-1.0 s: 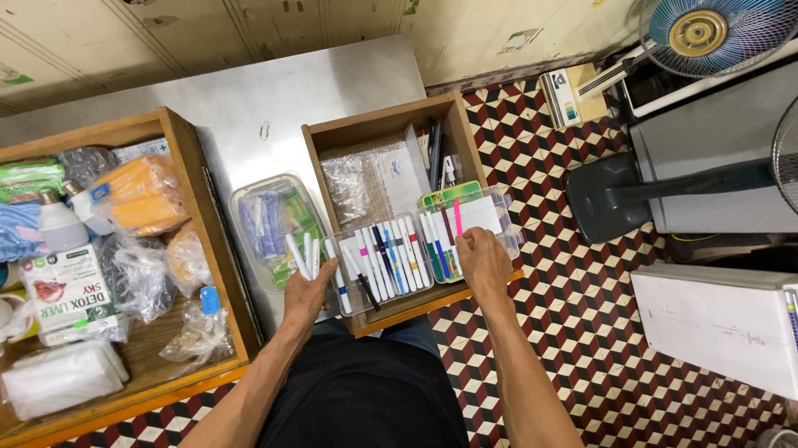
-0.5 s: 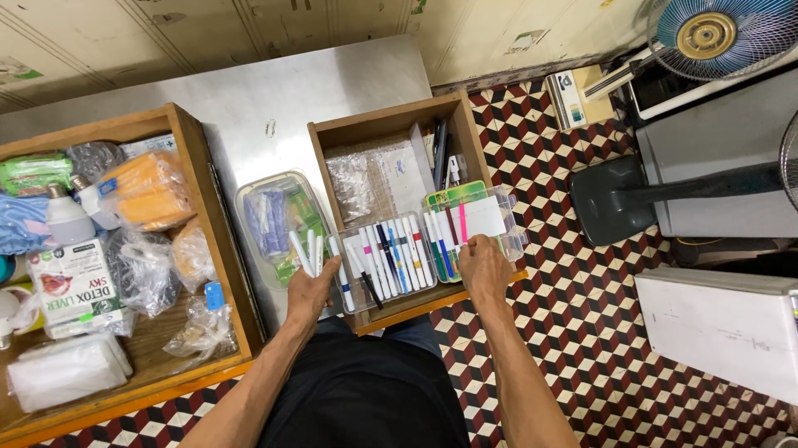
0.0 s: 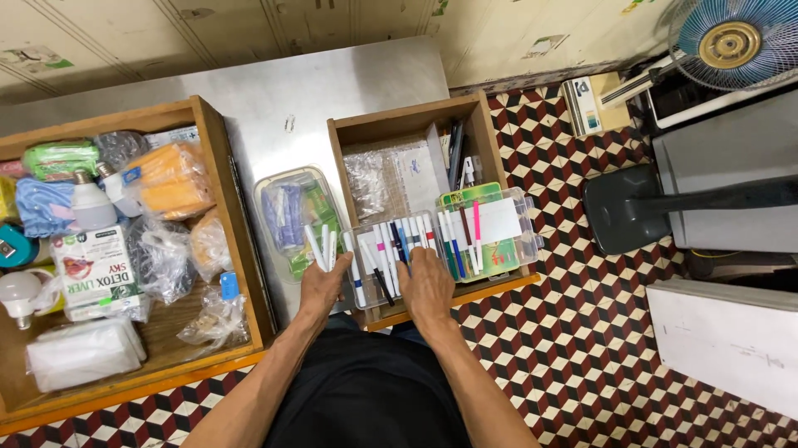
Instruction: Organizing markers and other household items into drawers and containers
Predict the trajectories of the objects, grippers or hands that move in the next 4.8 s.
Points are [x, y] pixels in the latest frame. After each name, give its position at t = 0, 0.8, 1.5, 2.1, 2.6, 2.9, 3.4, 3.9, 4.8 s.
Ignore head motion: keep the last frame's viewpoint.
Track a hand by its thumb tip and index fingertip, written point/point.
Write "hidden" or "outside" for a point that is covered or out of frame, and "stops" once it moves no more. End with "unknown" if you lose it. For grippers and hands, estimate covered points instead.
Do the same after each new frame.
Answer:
bunch of white markers: [324, 249] [324, 251] [322, 250] [322, 251] [323, 253] [323, 251] [335, 251] [373, 255] [462, 227]
dark navy pen: [399, 245] [375, 255] [375, 255] [375, 255] [372, 251] [373, 250] [419, 243] [490, 219] [479, 230]
blue and white pen: [405, 244] [389, 247] [386, 241] [457, 227] [454, 240] stops
left hand: [349, 256]/[344, 265] [349, 256]/[344, 269] [348, 257]/[343, 268] [348, 258]/[345, 271] [348, 259]/[343, 274] [348, 260]/[344, 273] [353, 256]/[339, 259] [393, 268]/[380, 282] [479, 238]/[466, 247]
right hand: [400, 265]/[411, 262] [391, 268]/[400, 265] [379, 265]/[385, 267] [456, 245]/[463, 239] [371, 270]/[385, 265] [377, 273]/[381, 263] [416, 266]/[420, 257] [488, 244]/[493, 238] [505, 248]/[504, 252]

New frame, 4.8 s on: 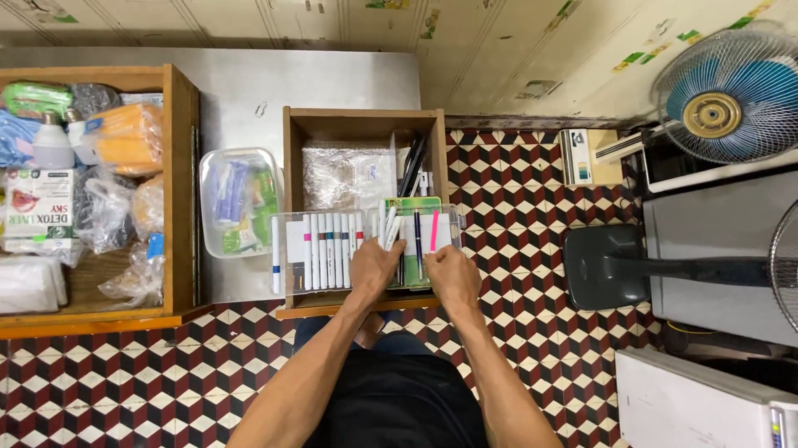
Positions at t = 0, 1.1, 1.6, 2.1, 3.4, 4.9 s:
bunch of white markers: [388, 231] [382, 256] [348, 270] [224, 254] [251, 235] [244, 234]
white marker with brown cap: hidden [393, 272] [365, 271] [278, 252] stops
left hand: [400, 245]/[390, 254] [400, 246]/[404, 240] [362, 270]/[370, 268] [247, 253]/[243, 252] [283, 242]/[269, 248] [266, 241]/[268, 247]
right hand: [428, 262]/[430, 268] [399, 276]/[407, 267] [367, 286]/[367, 285] [280, 273]/[284, 274] [279, 260]/[300, 257] [302, 241]/[306, 238]

